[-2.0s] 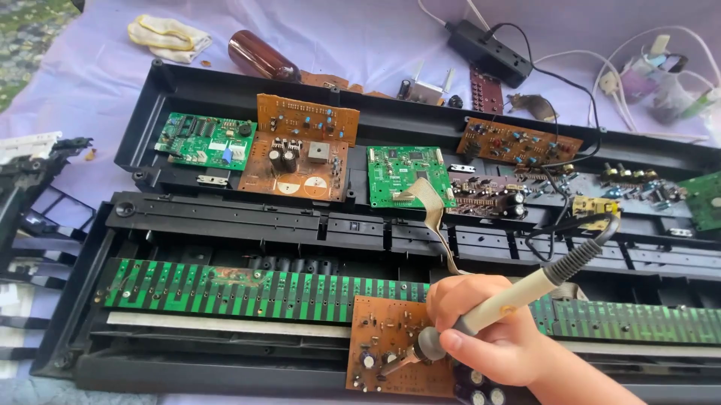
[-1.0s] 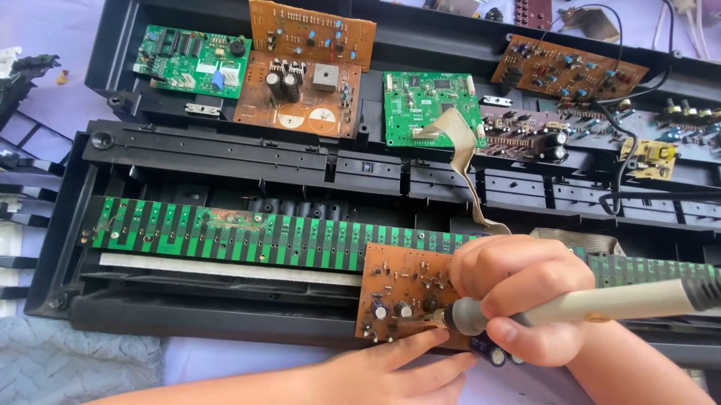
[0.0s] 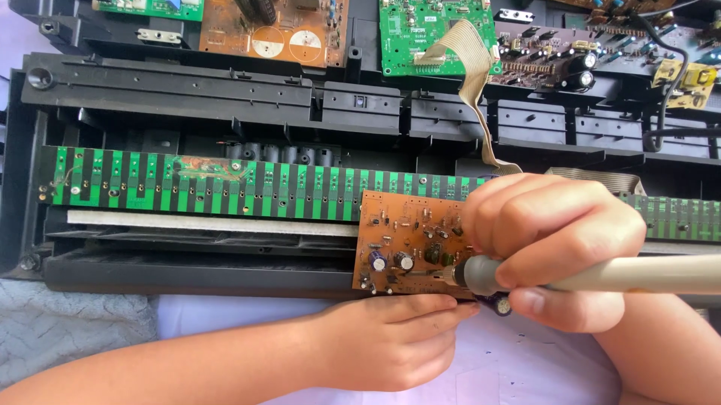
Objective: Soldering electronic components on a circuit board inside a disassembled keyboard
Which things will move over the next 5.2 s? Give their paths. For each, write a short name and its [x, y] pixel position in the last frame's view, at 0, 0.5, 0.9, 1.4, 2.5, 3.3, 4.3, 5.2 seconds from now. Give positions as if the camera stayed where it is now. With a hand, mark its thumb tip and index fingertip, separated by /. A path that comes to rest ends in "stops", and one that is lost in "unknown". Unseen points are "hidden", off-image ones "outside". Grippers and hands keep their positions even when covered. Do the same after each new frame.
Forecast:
cream and gray soldering iron: [625, 275] [619, 283] [671, 226] [628, 163] [622, 153] [636, 159] [636, 163] [632, 168]
left hand: [443, 348]/[438, 344] [442, 349]/[436, 344] [443, 351]/[439, 343] [444, 354]/[441, 344] [463, 361]/[470, 335] [462, 352]/[467, 332] [448, 352]/[455, 335] [447, 349]/[454, 335]
right hand: [518, 300]/[500, 290] [497, 301]/[469, 283] [553, 231]/[512, 245] [540, 163]/[504, 210] [544, 149]/[506, 206] [545, 153]/[525, 206] [547, 156]/[517, 208] [543, 159]/[506, 210]

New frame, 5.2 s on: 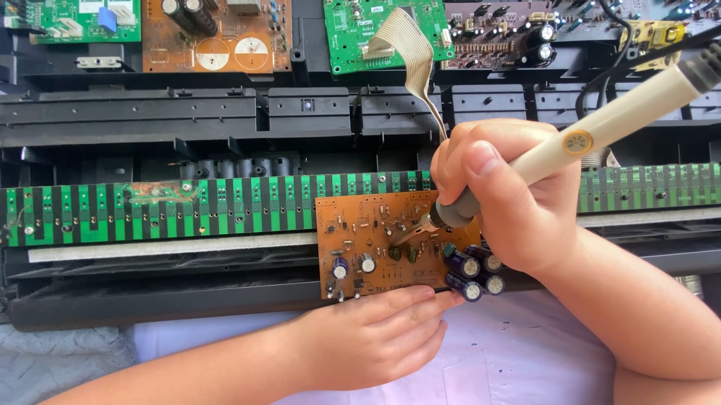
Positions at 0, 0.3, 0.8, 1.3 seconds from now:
cream and gray soldering iron: [567, 145] [555, 144] [569, 143] [587, 132]
right hand: [473, 147]/[455, 200] [468, 145]/[446, 197] [477, 140]/[462, 196] [491, 135]/[486, 197]

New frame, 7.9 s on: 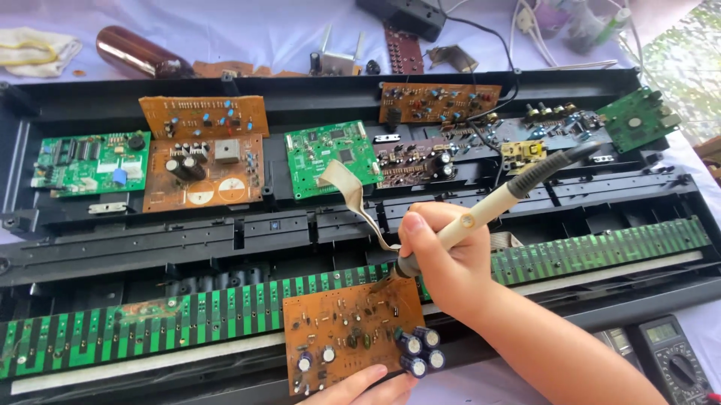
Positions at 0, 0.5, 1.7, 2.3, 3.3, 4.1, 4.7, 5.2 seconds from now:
cream and gray soldering iron: [475, 218] [457, 215] [446, 239] [445, 239] [440, 246] [432, 246] [438, 240] [428, 237]
left hand: outside/[414, 376] outside/[416, 401] outside outside outside outside outside/[411, 389] unknown
right hand: [412, 215]/[411, 259] [392, 235]/[406, 246] [385, 252]/[392, 259] [380, 254]/[392, 259] [372, 266]/[387, 271] [360, 274]/[379, 273] [367, 257]/[384, 270] [358, 259]/[368, 268]

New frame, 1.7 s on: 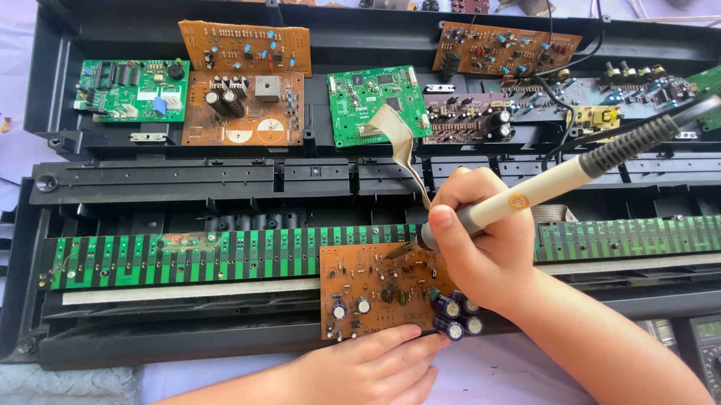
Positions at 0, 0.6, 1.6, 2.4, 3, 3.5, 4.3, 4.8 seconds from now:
cream and gray soldering iron: [515, 199] [513, 200] [506, 207] [497, 206] [502, 201] [489, 196] [483, 205] [485, 207]
left hand: [417, 390]/[427, 370] [416, 391]/[428, 371] [412, 392]/[427, 374] [412, 379]/[428, 368] [397, 369]/[438, 350] unknown
right hand: [442, 207]/[446, 216] [436, 209]/[445, 217] [425, 221]/[437, 229] [413, 227]/[428, 230] [418, 212]/[433, 228] [406, 212]/[414, 224] [400, 222]/[404, 230] [399, 225]/[405, 225]

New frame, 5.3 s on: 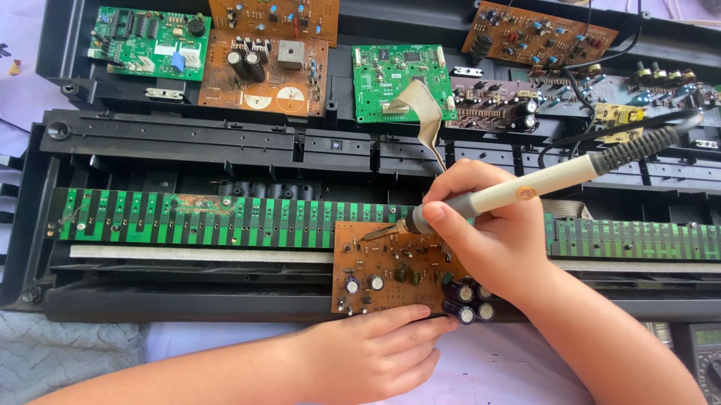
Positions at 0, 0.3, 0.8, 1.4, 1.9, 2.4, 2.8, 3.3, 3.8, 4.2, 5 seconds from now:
cream and gray soldering iron: [520, 189] [522, 191] [517, 199] [513, 199] [512, 195] [516, 186] [517, 192] [522, 193] [515, 204] [529, 219] [526, 180]
right hand: [427, 199]/[431, 206] [428, 205]/[432, 210] [420, 213]/[429, 220] [417, 213]/[422, 221] [419, 205]/[427, 215] [428, 200]/[433, 215] [428, 203]/[432, 221] [428, 206]/[435, 221] [420, 218]/[432, 228] [431, 231]/[436, 243] [450, 192]/[445, 214]

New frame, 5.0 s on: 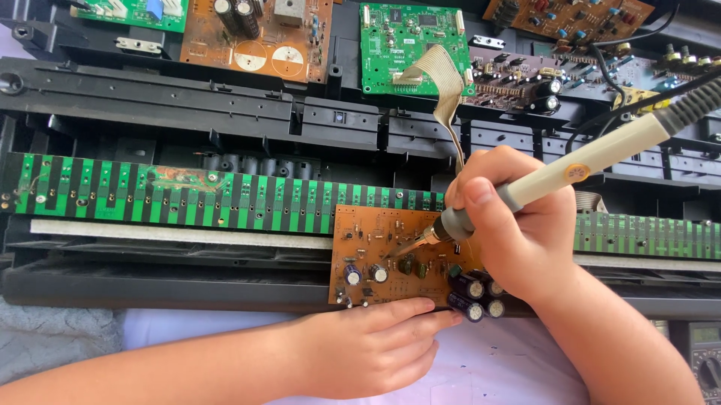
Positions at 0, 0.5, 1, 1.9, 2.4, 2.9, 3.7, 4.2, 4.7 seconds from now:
cream and gray soldering iron: [567, 171] [571, 171] [587, 195] [574, 285] [578, 294] [577, 294] [610, 198] [604, 186] [600, 181]
right hand: [476, 180]/[463, 204] [481, 181]/[472, 211] [489, 215]/[471, 230] [454, 296]/[449, 287] [458, 307]/[450, 296] [456, 304]/[448, 293] [509, 191]/[508, 224] [512, 176]/[499, 215] [508, 180]/[511, 225]

